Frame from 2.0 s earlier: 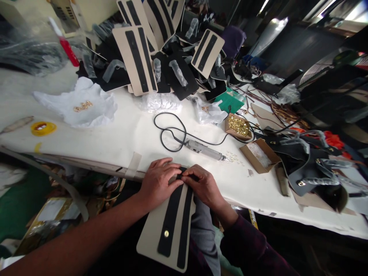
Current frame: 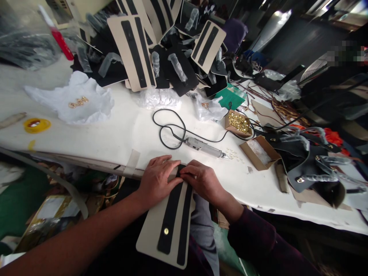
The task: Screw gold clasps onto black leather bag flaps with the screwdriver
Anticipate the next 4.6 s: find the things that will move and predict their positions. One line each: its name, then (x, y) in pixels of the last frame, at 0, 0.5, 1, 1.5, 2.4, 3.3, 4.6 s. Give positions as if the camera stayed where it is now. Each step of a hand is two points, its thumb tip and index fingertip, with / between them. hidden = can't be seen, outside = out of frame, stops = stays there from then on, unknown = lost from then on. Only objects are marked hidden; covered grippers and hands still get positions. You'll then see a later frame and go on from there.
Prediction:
grey corded electric screwdriver: (204, 147) (204, 147) (204, 147) (204, 147) (204, 147) (204, 147) (222, 151)
left hand: (178, 176)/(181, 163) (178, 177)/(181, 164) (179, 177)/(181, 164) (179, 177)/(181, 165) (180, 178)/(182, 169) stops
right hand: (182, 175)/(178, 174) (185, 174)/(182, 176) (183, 174)/(180, 176) (182, 174)/(183, 174) (182, 174)/(182, 174) (191, 163)/(190, 162) (195, 154)/(199, 164)

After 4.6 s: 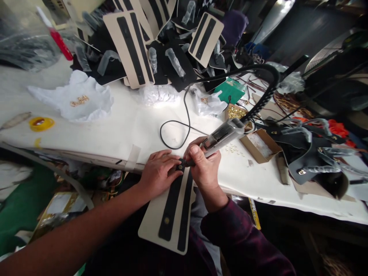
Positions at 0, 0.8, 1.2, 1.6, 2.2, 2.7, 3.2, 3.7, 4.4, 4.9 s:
black and beige leather bag flap with wrapped handle: (170, 205) (169, 207) (168, 206) (168, 207) (168, 207) (174, 199) (185, 206) (207, 209) (197, 177) (186, 171)
grey corded electric screwdriver: (217, 140) (210, 141) (208, 143) (208, 144) (204, 137) (201, 140) (224, 158) stops
left hand: (180, 171)/(181, 164) (181, 171)/(182, 162) (179, 169)/(183, 162) (180, 170)/(182, 162) (179, 170)/(182, 164) (180, 169)/(181, 154) (181, 171)/(183, 153) (187, 187)/(181, 166) unknown
right hand: (191, 144)/(196, 155) (182, 147)/(188, 157) (180, 152)/(186, 160) (180, 151)/(186, 156) (182, 147)/(183, 149) (194, 143)/(199, 135) (200, 215)/(194, 198) (256, 250)/(274, 259) (209, 219)/(211, 206) (193, 192)/(196, 194)

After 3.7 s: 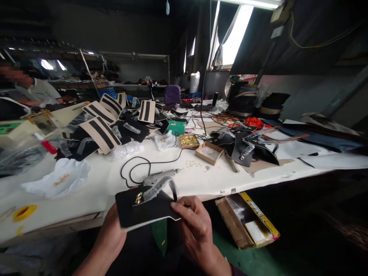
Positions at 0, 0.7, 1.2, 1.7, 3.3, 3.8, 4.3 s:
black and beige leather bag flap with wrapped handle: (148, 202) (140, 187) (147, 192) (148, 187) (140, 184) (149, 190) (144, 202)
right hand: (180, 213)/(171, 204) (154, 210)/(151, 200) (157, 206)/(159, 206) (158, 203)/(163, 206) (154, 188)/(151, 210) (162, 193)/(161, 198) (159, 193)/(159, 188)

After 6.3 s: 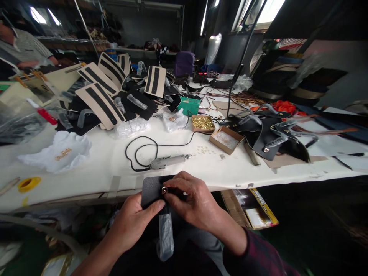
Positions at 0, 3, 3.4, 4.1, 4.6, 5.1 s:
black and beige leather bag flap with wrapped handle: (162, 209) (148, 157) (153, 125) stops
thin metal-tipped hand tool with pale handle: (8, 186) (8, 186) (8, 186) outside (35, 120) (77, 146)
left hand: (164, 199)/(164, 194) (101, 171)/(116, 168) (95, 174)/(105, 176) unknown
right hand: (168, 194)/(162, 187) (138, 154)/(142, 159) (135, 125)/(140, 121) outside (20, 121)/(28, 121) (71, 146)/(75, 147)

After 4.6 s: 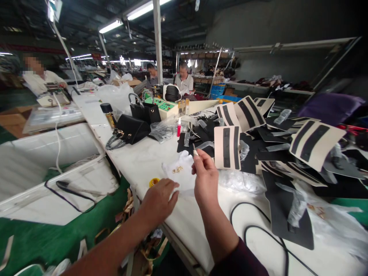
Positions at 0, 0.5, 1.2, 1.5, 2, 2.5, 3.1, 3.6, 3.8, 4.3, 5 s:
thin metal-tipped hand tool with pale handle: (195, 152) (202, 182) (200, 186) (180, 190) (160, 190) (156, 180) (156, 180) (155, 183) (151, 206) (152, 224) (153, 223)
small gold clasp: hidden hidden (175, 186) (153, 211) (136, 215) (134, 222) (136, 224) (139, 223) (138, 221) (142, 229) (142, 227)
left hand: (176, 192)/(179, 188) (176, 172)/(175, 174) (176, 186)/(171, 184) (155, 212)/(153, 207) (139, 214)/(145, 208) (138, 219)/(143, 216) (143, 226)/(143, 218) (142, 224)/(147, 215) (142, 223)/(144, 215) (147, 230)/(147, 224) (148, 228)/(148, 222)
right hand: (195, 156)/(193, 153) (201, 186)/(198, 183) (204, 187)/(200, 186) (182, 192)/(186, 191) (162, 187)/(163, 184) (154, 179)/(154, 177) (156, 180)/(156, 178) (157, 180)/(158, 180) (158, 198)/(157, 201) (159, 213)/(159, 220) (159, 215)/(159, 222)

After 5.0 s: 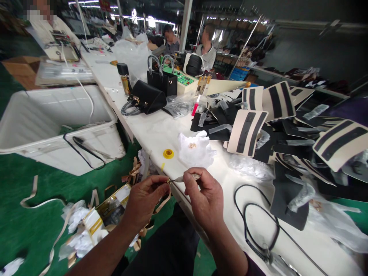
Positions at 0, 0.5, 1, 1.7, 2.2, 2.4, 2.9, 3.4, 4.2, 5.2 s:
thin metal-tipped hand tool with pale handle: (182, 179) (209, 164) (222, 161) (230, 163) (189, 153) (177, 149) (176, 148) (184, 176) (191, 189) (223, 174)
small gold clasp: (168, 181) (181, 182) (184, 179) (189, 176) stops
small gold clasp: hidden hidden hidden hidden (176, 195) (172, 203) (170, 200) (169, 187) (177, 190) (178, 177)
left hand: (171, 184)/(168, 180) (185, 182)/(187, 180) (190, 171)/(192, 170) (196, 144)/(198, 147) (178, 194)/(175, 191) (176, 204)/(174, 200) (175, 202)/(173, 200) (172, 188)/(170, 185) (178, 193)/(177, 188) (184, 177)/(186, 178)
right hand: (187, 174)/(185, 180) (218, 160)/(214, 163) (231, 157)/(226, 160) (239, 160)/(231, 162) (193, 151)/(189, 152) (176, 148)/(174, 147) (176, 146)/(175, 146) (192, 169)/(189, 174) (196, 183)/(193, 189) (232, 170)/(227, 174)

